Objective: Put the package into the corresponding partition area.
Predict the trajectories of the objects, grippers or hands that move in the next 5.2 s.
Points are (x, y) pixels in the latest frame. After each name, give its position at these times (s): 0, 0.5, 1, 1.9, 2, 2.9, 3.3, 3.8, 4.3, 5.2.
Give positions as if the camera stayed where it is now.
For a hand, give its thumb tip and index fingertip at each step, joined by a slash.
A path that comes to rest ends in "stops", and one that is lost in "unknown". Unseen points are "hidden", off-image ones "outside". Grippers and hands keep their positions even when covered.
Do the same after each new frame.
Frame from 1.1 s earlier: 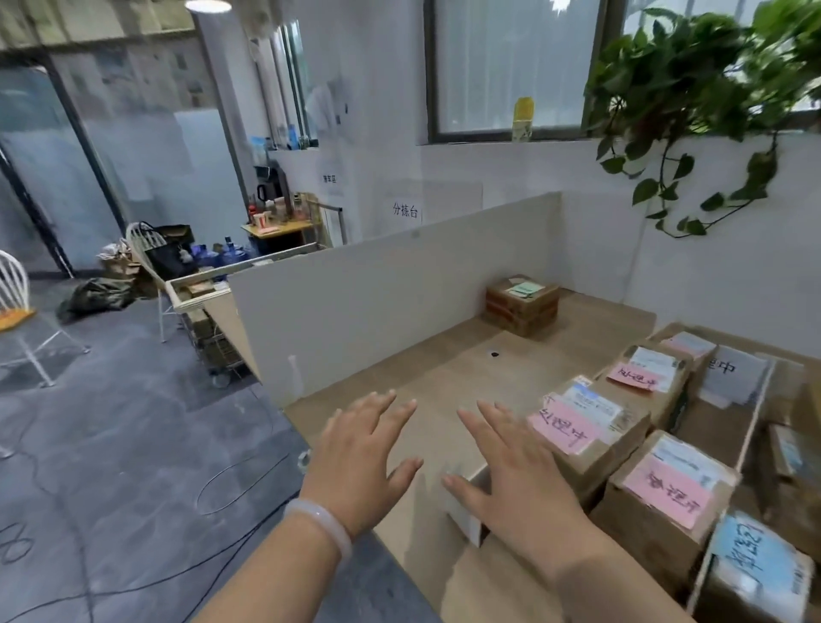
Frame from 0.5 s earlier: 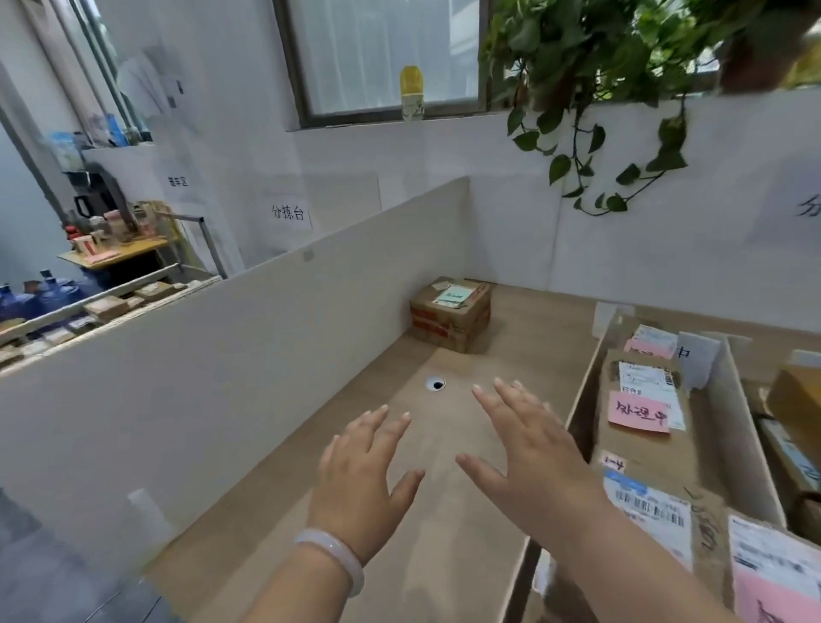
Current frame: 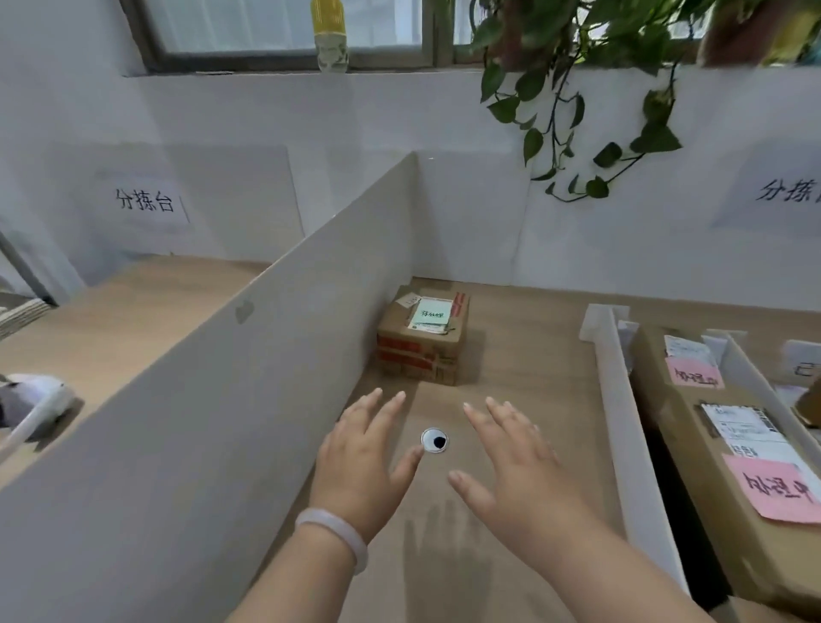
cardboard box with red stripes, green note and 1355 sticker: (423, 330) (423, 330) (428, 333) (608, 384) (679, 405) hidden hidden hidden hidden hidden
left hand: (422, 443)/(401, 392) (417, 350)/(406, 322) (408, 328)/(392, 313) (575, 433)/(548, 350) (653, 474)/(621, 369) unknown
right hand: (449, 459)/(468, 390) (427, 346)/(438, 319) (438, 333)/(451, 309) (674, 463)/(735, 394) outside unknown

